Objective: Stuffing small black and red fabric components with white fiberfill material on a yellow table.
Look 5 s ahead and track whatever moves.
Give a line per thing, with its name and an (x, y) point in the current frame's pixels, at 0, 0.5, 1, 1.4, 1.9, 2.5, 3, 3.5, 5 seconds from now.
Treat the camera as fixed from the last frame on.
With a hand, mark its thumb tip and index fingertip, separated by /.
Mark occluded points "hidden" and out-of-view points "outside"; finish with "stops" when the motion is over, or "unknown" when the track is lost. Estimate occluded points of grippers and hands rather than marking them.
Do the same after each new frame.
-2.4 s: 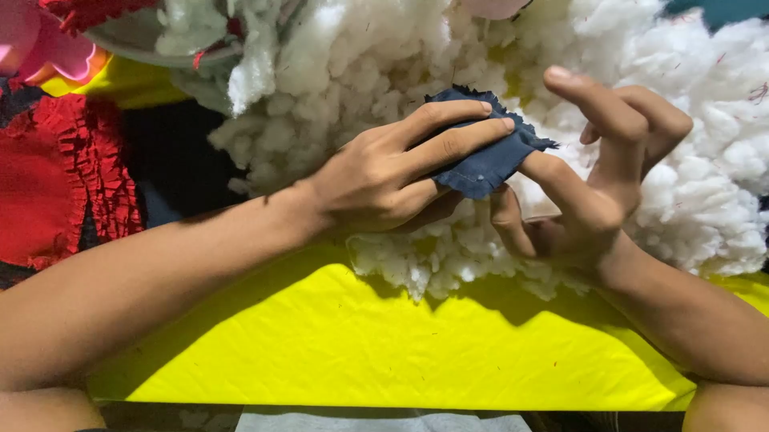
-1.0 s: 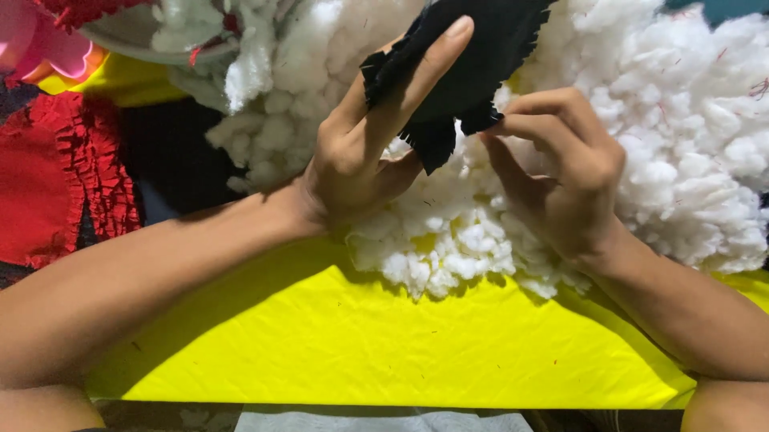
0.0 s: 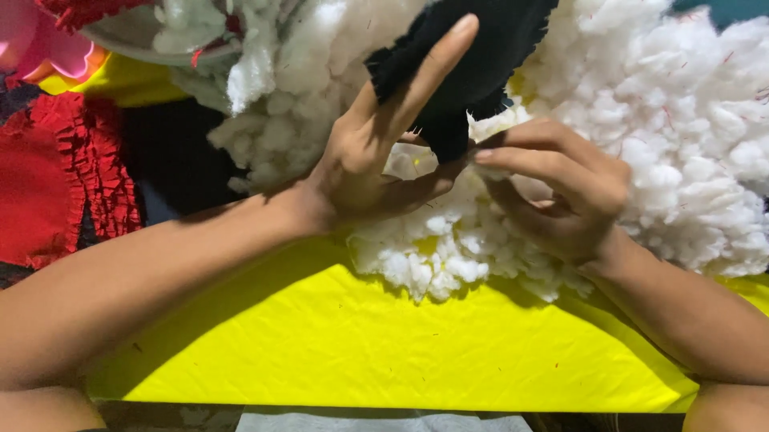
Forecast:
black fabric pouch with frayed edges: (469, 66) (484, 143) (486, 146) (482, 149) (486, 153) (481, 152) (485, 146) (482, 152) (485, 156)
small white fiberfill tuft: (490, 169) (554, 173) (547, 195) (518, 184) (526, 171) (526, 166) (527, 161) (525, 161) (523, 183)
left hand: (463, 141)/(457, 52) (453, 167)/(437, 167) (452, 160)/(459, 158) (462, 161)/(484, 117) (466, 169)/(491, 121) (464, 174)/(490, 129) (457, 169)/(444, 167) (460, 161)/(487, 125) (472, 201)/(448, 182)
right hand: (481, 170)/(485, 160) (560, 181)/(558, 157) (543, 202)/(572, 203) (523, 192)/(541, 187) (524, 169)/(536, 164) (513, 201)/(513, 165) (532, 165)/(542, 163) (527, 158)/(537, 161) (504, 179)/(516, 162)

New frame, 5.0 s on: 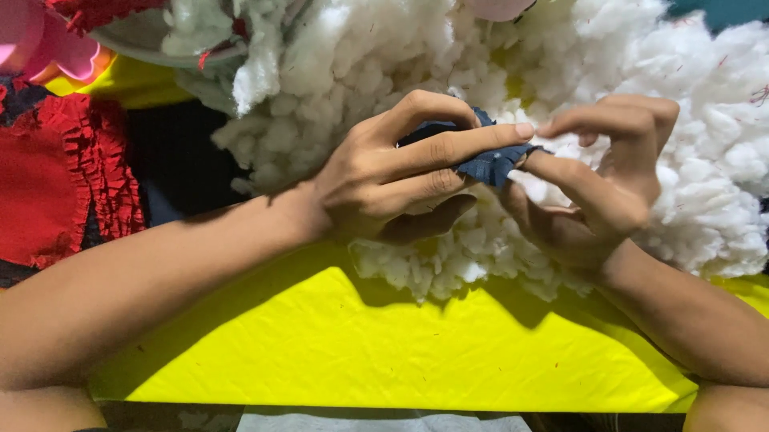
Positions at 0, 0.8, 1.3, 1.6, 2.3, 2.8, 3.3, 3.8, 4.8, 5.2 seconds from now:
black fabric pouch with frayed edges: (487, 156) (494, 133) (496, 142) (488, 145) (478, 163) (477, 167) (472, 172) (476, 190) (497, 148) (494, 145)
left hand: (475, 200)/(451, 182) (478, 161)/(469, 63) (469, 152)/(466, 74) (483, 170)/(461, 157) (480, 174)/(458, 178) (480, 169)/(443, 180) (481, 170)/(462, 169) (482, 191)/(476, 185) (483, 183)/(476, 102) (475, 166)/(447, 93)
right hand: (506, 179)/(517, 162) (563, 146)/(592, 120) (519, 163)/(532, 106) (506, 159)/(518, 159) (491, 190)/(501, 153) (490, 187)/(503, 149) (474, 200)/(511, 179) (466, 229)/(494, 210) (517, 170)/(555, 197) (522, 149)/(575, 98)

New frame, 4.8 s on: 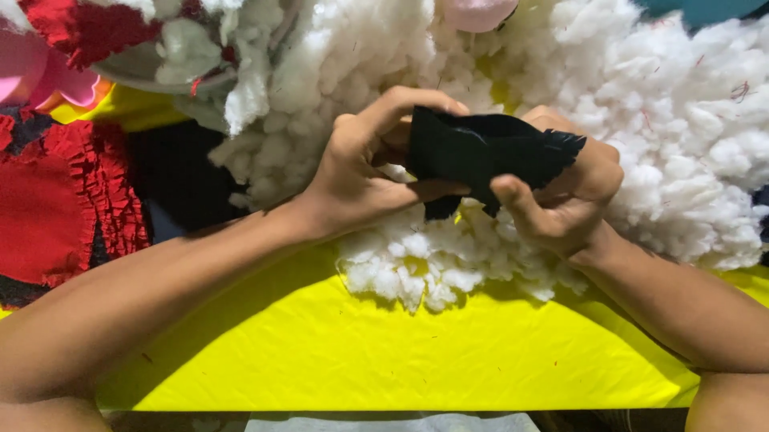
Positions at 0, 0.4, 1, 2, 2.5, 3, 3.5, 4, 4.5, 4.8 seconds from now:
black fabric pouch with frayed edges: (481, 156) (477, 153) (466, 142) (466, 166) (470, 110) hidden hidden hidden hidden hidden
handful of white fiberfill: hidden hidden hidden hidden hidden hidden (440, 181) (432, 195) (421, 168) (437, 154)
large white fiberfill clump: (430, 262) (430, 262) (430, 262) (430, 262) (430, 262) (430, 262) (430, 262) (430, 262) (437, 250) (486, 176)
left hand: (469, 190)/(456, 114) (460, 174)/(428, 107) (466, 170)/(468, 123) (450, 172)/(440, 166) (444, 144)/(455, 90) (459, 163)/(484, 90) (467, 193)/(487, 147) (465, 238)/(474, 190) (473, 164)/(460, 155) (449, 127)/(453, 119)
right hand: (501, 177)/(541, 200) (506, 156)/(553, 105) (504, 183)/(484, 143) (504, 176)/(502, 143) (506, 159)/(501, 140) (689, 67)/(686, 60) (590, 125)/(577, 113) (495, 223)/(466, 212) (428, 334)/(387, 324) (437, 263)/(391, 246)

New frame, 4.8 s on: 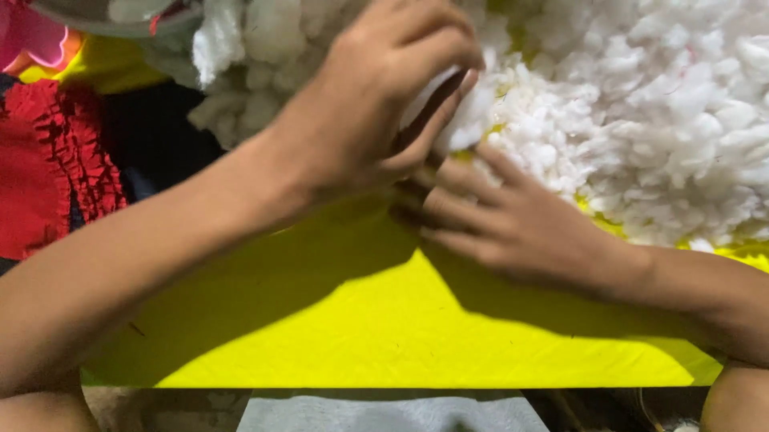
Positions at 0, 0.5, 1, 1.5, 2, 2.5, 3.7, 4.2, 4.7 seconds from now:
small black fabric pouch: hidden hidden hidden hidden (285, 171) (447, 116) (481, 209) (471, 188) (468, 148)
white fiberfill wisp: hidden hidden hidden hidden hidden hidden (487, 137) (461, 144) (720, 40)
large white fiberfill clump: (505, 138) (499, 26) (491, 23) (480, 32) stops
left hand: (465, 74)/(470, 64) (290, 76)/(280, 38) (149, 136)/(136, 81) (105, 134)/(132, 128) (241, 143)/(249, 88) (432, 135)/(426, 88) (427, 216)/(431, 202) (429, 200)/(416, 185) (424, 183)/(430, 137)
right hand: (449, 237)/(399, 217) (457, 151)/(475, 134) (460, 155)/(477, 137) (465, 158)/(484, 140) (450, 157)/(458, 135) (480, 125)/(488, 101) (482, 149)/(480, 132) (469, 149)/(473, 136) (693, 50)/(701, 34)

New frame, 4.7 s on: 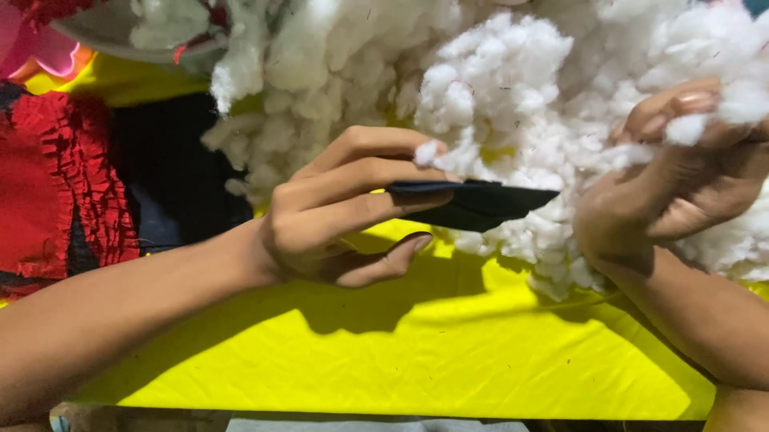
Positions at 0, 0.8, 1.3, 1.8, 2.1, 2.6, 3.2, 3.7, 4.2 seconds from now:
small black fabric pouch: (475, 204) (481, 250) (470, 250) (414, 202) (420, 194) (434, 187) (445, 200) (460, 213) (461, 190)
white fiberfill wisp: (715, 114) (491, 219) (507, 191) (484, 220) (470, 236) (465, 217) hidden hidden (466, 205)
left hand: (429, 234)/(438, 190) (424, 329)/(423, 266) (423, 325)/(438, 260) (429, 195)/(414, 180) (419, 214)/(416, 187) (422, 218)/(446, 183) (418, 233)/(436, 211) (417, 238)/(463, 201) (441, 200)/(440, 188)
right hand: (689, 121)/(698, 106) (529, 253)/(505, 209) (481, 217)/(478, 202) (534, 222)/(547, 219) (495, 251)/(496, 237) (480, 234)/(481, 213) (462, 225)/(454, 205) (469, 225)/(472, 216) (488, 206)/(475, 190)

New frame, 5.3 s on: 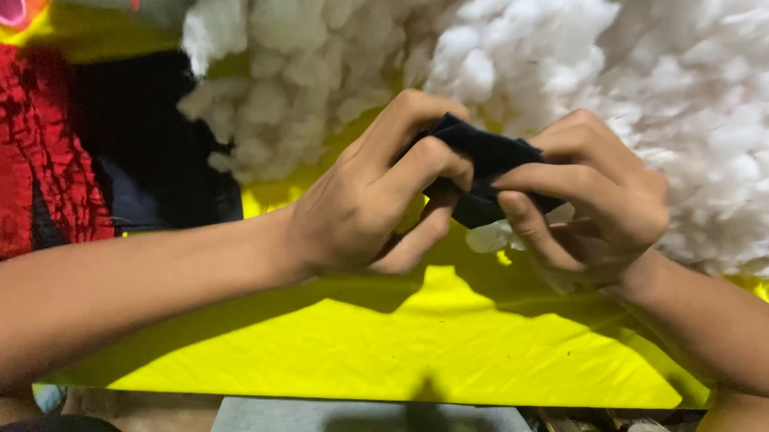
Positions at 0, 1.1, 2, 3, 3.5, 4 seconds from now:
small black fabric pouch: (483, 168) (487, 180) (500, 172) (496, 166) (496, 157) (477, 171)
white fiberfill pinch: hidden hidden hidden (521, 162) (508, 160) (520, 185)
left hand: (448, 196)/(453, 173) (448, 197)/(445, 178) (445, 186)/(454, 164) (453, 191)/(468, 161) (445, 176)/(465, 163) (480, 228)/(465, 170)
right hand: (505, 191)/(503, 177) (456, 230)/(476, 197) (627, 146)/(683, 113) (543, 156)/(576, 179) (530, 167)/(546, 140) (535, 213)/(548, 188)

